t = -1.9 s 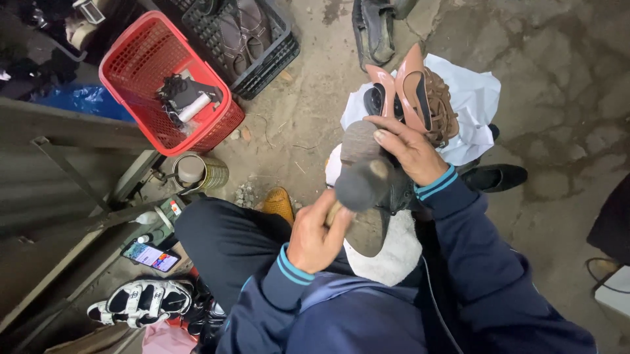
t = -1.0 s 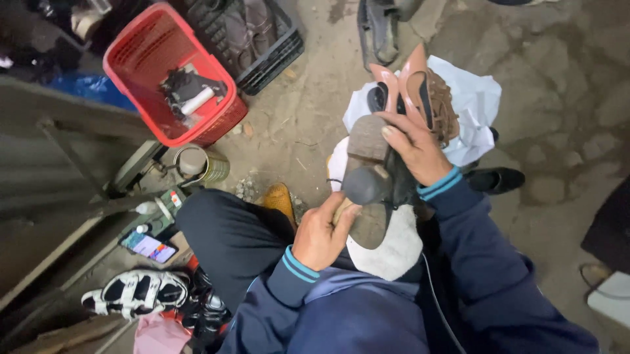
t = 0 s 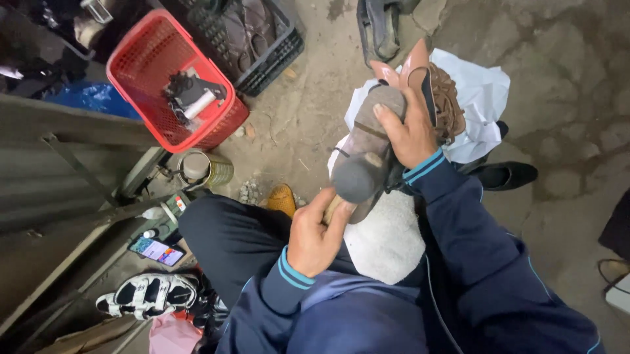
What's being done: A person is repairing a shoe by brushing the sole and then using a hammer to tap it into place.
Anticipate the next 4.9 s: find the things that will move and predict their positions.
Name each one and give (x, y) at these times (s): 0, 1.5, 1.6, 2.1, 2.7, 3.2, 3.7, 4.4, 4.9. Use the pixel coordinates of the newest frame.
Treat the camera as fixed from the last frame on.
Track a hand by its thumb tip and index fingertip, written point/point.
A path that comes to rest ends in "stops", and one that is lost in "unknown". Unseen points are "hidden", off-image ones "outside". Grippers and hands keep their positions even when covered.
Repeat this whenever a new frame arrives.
rubber mallet with wooden handle: (355, 182) (341, 211) (346, 197) (339, 202) (334, 190) (325, 187) (326, 184) (330, 177) (334, 175)
black ankle boot with brown sole: (374, 148) (388, 140) (390, 141) (417, 141) (414, 145) (394, 156) (384, 170) (375, 177) (372, 182)
left hand: (349, 204)/(333, 217) (332, 224)/(339, 226) (337, 217)/(336, 220) (328, 218)/(336, 219) (327, 211)/(331, 212) (320, 208)/(326, 200) (318, 204)/(322, 192) (323, 198)/(326, 202) (326, 193)/(329, 193)
right hand: (379, 103)/(382, 84) (421, 97)/(422, 88) (423, 98)/(425, 92) (459, 105)/(460, 101) (447, 104)/(447, 97) (406, 108)/(413, 95) (387, 123)/(387, 107) (384, 121)/(382, 109) (386, 128)/(378, 111)

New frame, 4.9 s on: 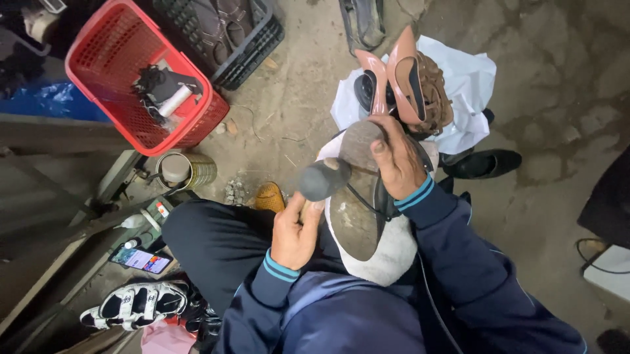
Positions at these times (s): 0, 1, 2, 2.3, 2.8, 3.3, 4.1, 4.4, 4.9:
rubber mallet with wooden handle: (322, 182) (324, 164) (326, 160) (328, 156) (332, 146) (336, 143) (316, 163) (326, 188) (341, 220)
black ankle boot with brown sole: (362, 190) (359, 191) (363, 196) (362, 198) (362, 195) (359, 190) (369, 170) (372, 168) (375, 177)
left hand: (315, 202)/(318, 201) (323, 185)/(322, 193) (320, 185)/(319, 200) (320, 184)/(321, 191) (323, 175)/(326, 177) (328, 169)/(330, 175) (312, 188)/(314, 201) (319, 211)/(320, 219) (332, 237)/(329, 233)
right hand: (375, 135)/(365, 113) (371, 138)/(365, 114) (351, 181)/(362, 118) (348, 187)/(360, 117) (347, 182)/(361, 118) (347, 178)/(362, 114) (361, 141)/(385, 93) (364, 143)/(390, 96) (377, 147)/(397, 107)

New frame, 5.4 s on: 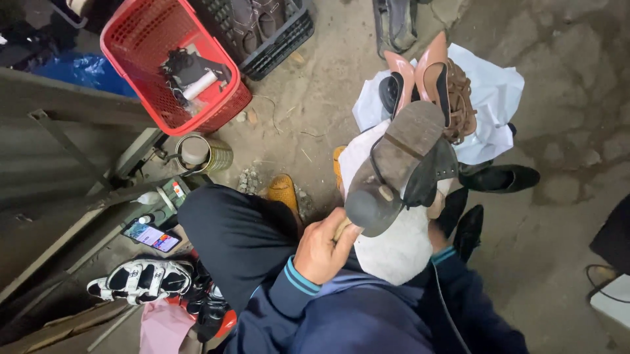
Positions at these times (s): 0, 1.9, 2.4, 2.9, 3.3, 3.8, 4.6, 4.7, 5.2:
rubber mallet with wooden handle: (366, 208) (366, 202) (367, 206) (372, 211) (342, 194) (352, 196) (335, 163) (321, 156) (339, 157)
black ankle boot with brown sole: (404, 167) (404, 167) (404, 167) (397, 162) (423, 144) (418, 138) (439, 143) (439, 144) (416, 152)
left hand: (357, 224)/(355, 227) (357, 225)/(353, 223) (356, 226)/(353, 223) (361, 233)/(358, 222) (340, 214)/(344, 189) (341, 219)/(343, 200) (330, 185)/(320, 204) (321, 179)/(308, 204) (333, 180)/(312, 201)

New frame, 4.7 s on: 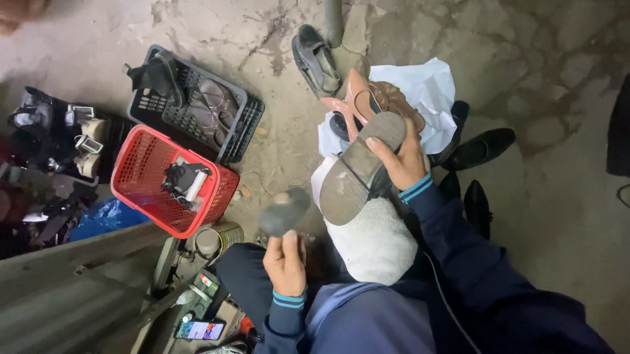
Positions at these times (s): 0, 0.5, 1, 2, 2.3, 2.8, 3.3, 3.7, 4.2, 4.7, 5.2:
rubber mallet with wooden handle: (283, 214) (299, 208) (333, 226) (324, 230) (326, 222) (302, 211) (284, 194) (291, 185) (286, 215) (282, 224) (291, 248)
black ankle boot with brown sole: (362, 169) (351, 180) (351, 182) (360, 186) (358, 195) (362, 210) (356, 217) (347, 219) (329, 235) (335, 235) (340, 237)
left hand: (290, 232)/(288, 257) (301, 228)/(291, 252) (329, 246)/(316, 264) (322, 251)/(320, 232) (328, 241)/(314, 258) (309, 230)/(301, 253) (290, 211)/(300, 224) (293, 209)/(299, 222) (291, 239)/(293, 240) (290, 243)/(298, 248) (300, 270)/(301, 260)
right hand: (372, 139)/(385, 116) (345, 151)/(357, 126) (345, 153)/(358, 129) (355, 156)/(362, 130) (342, 171)/(346, 143) (345, 200)/(340, 158) (337, 208)/(330, 161) (330, 211)/(319, 167) (307, 226)/(288, 188) (311, 226)/(297, 184) (317, 221)/(312, 176)

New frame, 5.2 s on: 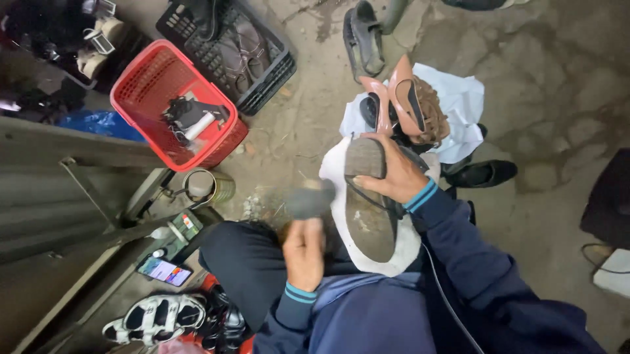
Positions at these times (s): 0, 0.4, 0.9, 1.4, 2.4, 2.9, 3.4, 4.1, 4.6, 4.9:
rubber mallet with wooden handle: (309, 203) (338, 203) (317, 195) (300, 204) (303, 182) (321, 168) (331, 174) (337, 189) (216, 213) (257, 253)
black ankle boot with brown sole: (371, 200) (408, 177) (373, 169) (371, 170) (390, 152) (378, 140) (378, 157) (377, 152) (388, 154) (383, 151)
left hand: (313, 226)/(314, 218) (329, 225)/(317, 243) (312, 216)/(316, 213) (300, 225)/(303, 240) (305, 202)/(311, 193) (315, 192)/(320, 189) (323, 194)/(326, 175) (332, 209)/(335, 212) (225, 230)/(215, 226) (263, 267)/(261, 263)
right hand: (354, 178)/(360, 133) (412, 153)/(451, 121) (374, 144)/(404, 118) (400, 136)/(402, 120) (423, 144)/(429, 135) (391, 147)/(418, 129) (381, 193)/(398, 168) (384, 177)/(394, 174) (371, 192)/(389, 165) (376, 192)/(398, 164)

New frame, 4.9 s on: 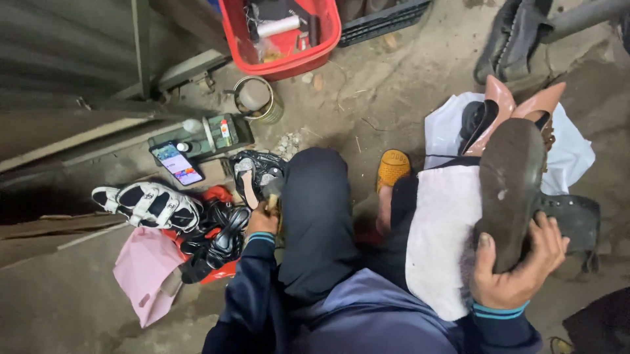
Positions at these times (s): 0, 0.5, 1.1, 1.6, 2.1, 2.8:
rubber mallet with wooden handle: (273, 192) (273, 176) hidden hidden hidden hidden
black ankle boot with brown sole: (522, 200) (499, 196) (491, 204) (469, 210) (494, 233) outside
left hand: (272, 209)/(271, 203) (278, 193)/(271, 182) (350, 189)/(352, 173) (441, 228)/(434, 222) (430, 244)/(431, 222) (286, 235)/(284, 218)
right hand: (485, 238)/(528, 222) (469, 231)/(507, 220) (443, 233)/(477, 216) (512, 305)/(543, 294) (575, 301)/(572, 301) outside

